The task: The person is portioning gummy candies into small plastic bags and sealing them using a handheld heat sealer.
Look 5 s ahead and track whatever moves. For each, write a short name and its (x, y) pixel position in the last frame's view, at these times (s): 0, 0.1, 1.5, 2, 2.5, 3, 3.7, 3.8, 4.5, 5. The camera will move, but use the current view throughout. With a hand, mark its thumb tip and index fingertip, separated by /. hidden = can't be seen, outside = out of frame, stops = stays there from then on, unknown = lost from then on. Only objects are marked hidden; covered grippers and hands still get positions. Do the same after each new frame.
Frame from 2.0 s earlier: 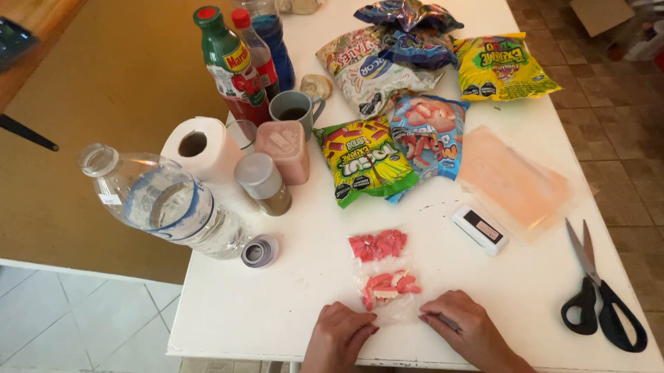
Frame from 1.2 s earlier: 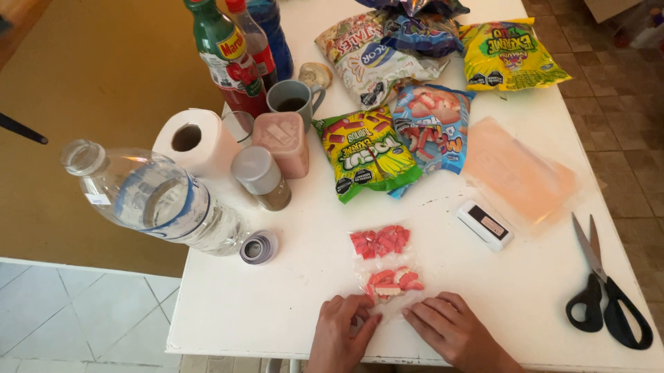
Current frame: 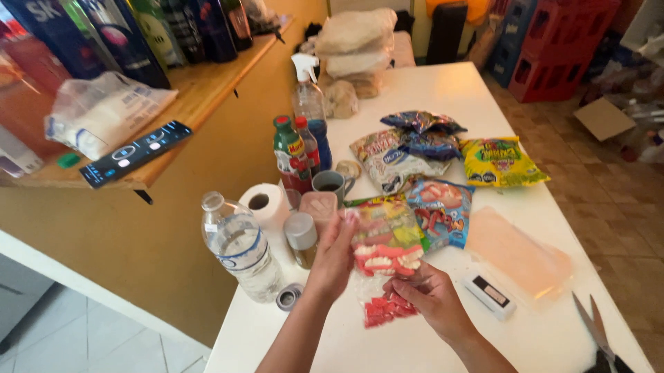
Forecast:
clear plastic bag of red and white gummies: (387, 267) (388, 271) (373, 211) (387, 138) (313, 78) outside outside hidden hidden hidden
left hand: (353, 217)/(361, 216) (356, 230)/(375, 227) (379, 226)/(369, 206) (377, 152)/(363, 153) (295, 111)/(288, 114) outside unknown
right hand: (395, 283)/(391, 274) (393, 281)/(389, 269) (392, 207)/(384, 202) (407, 112)/(396, 126) (327, 37)/(315, 56) outside outside unknown

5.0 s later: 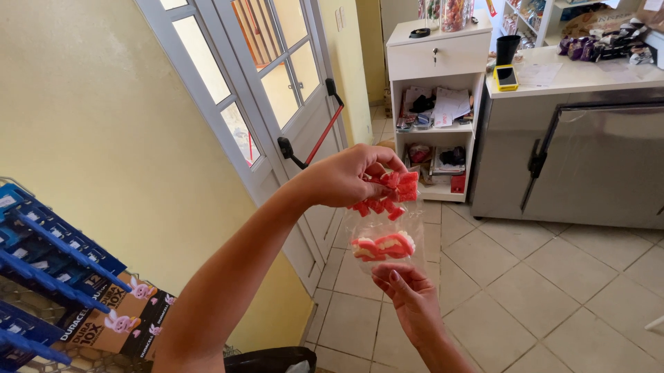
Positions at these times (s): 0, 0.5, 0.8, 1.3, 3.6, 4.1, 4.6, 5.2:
clear plastic bag of red and white gummies: (386, 224) (381, 225) (381, 233) (419, 297) hidden outside outside outside
left hand: (385, 196)/(406, 182) (366, 199)/(379, 180) (333, 212)/(340, 192) (380, 291)/(383, 264) unknown
right hand: (391, 273)/(385, 269) (412, 263)/(403, 258) (434, 239)/(425, 235) (465, 274)/(466, 290) unknown

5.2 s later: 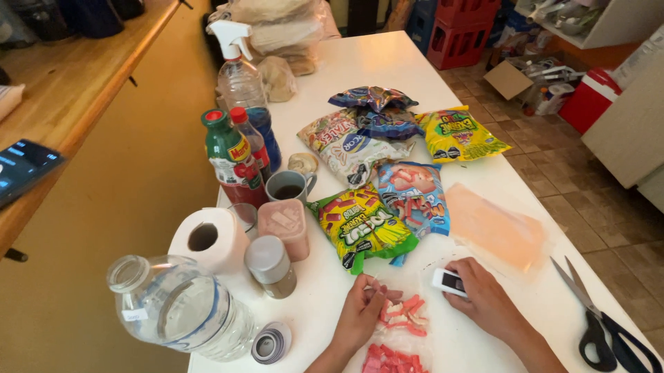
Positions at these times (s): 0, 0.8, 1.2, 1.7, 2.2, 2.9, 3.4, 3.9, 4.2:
white handheld heat sealer: (454, 282) (424, 289) (413, 285) (408, 285) (399, 289) (425, 299) (459, 294) (434, 288) (415, 288)
left hand: (383, 288)/(377, 292) (381, 285)/(380, 290) (379, 294)/(376, 288) (378, 297)/(381, 291) (380, 305)/(384, 281) (382, 304)/(386, 283) (380, 303)/(383, 281) (384, 304)/(386, 282) (385, 305)/(387, 280)
right hand: (446, 295)/(447, 272) (418, 306)/(417, 279) (409, 303)/(407, 273) (403, 304)/(400, 274) (394, 308)/(394, 277) (421, 319)/(420, 292) (450, 318)/(457, 286) (444, 307)/(434, 279) (425, 306)/(418, 281)

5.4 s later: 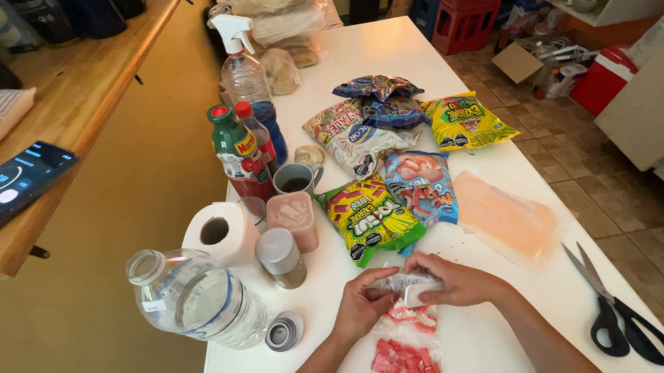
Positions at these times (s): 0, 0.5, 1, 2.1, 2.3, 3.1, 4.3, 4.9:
white handheld heat sealer: (420, 289) (414, 286) (423, 286) (449, 284) (440, 287) (481, 263) (447, 286) (409, 287)
right hand: (417, 297)/(408, 277) (406, 291)/(406, 270) (420, 282)/(410, 273) (456, 299)/(446, 277) (445, 300)/(437, 277) (494, 260)/(472, 252) (458, 300)/(447, 278) (413, 305)/(409, 278)

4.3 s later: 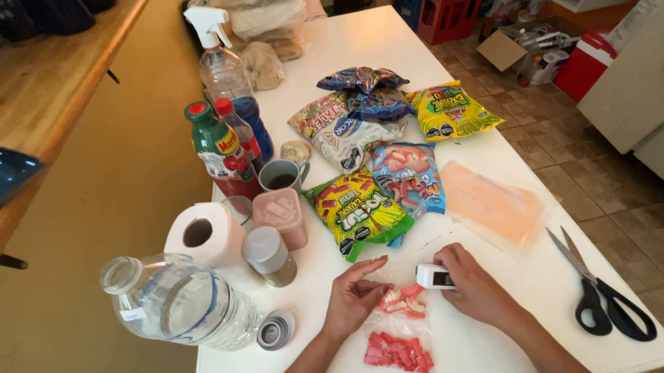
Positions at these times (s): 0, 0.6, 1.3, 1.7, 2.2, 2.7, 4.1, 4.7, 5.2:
white handheld heat sealer: (437, 277) (399, 280) stops
left hand: (388, 290)/(385, 261) (384, 293)/(385, 262) (388, 294)/(387, 259) (380, 293)/(386, 259) (369, 269)/(369, 277) (368, 278)/(364, 284) (367, 272)/(369, 282) (371, 279)/(370, 283) (370, 279)/(368, 281)
right hand: (447, 290)/(436, 269) (403, 297)/(399, 270) (384, 295)/(391, 267) (384, 287)/(398, 268) (384, 289)/(403, 271) (383, 290)/(401, 272) (384, 290)/(389, 265) (380, 287)/(382, 276) (380, 286)/(382, 276)

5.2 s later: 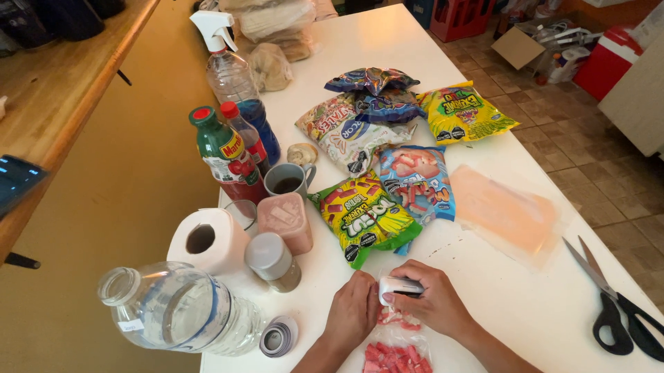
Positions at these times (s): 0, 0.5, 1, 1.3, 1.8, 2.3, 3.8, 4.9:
clear plastic bag of red and white gummies: (397, 333) (391, 319) stops

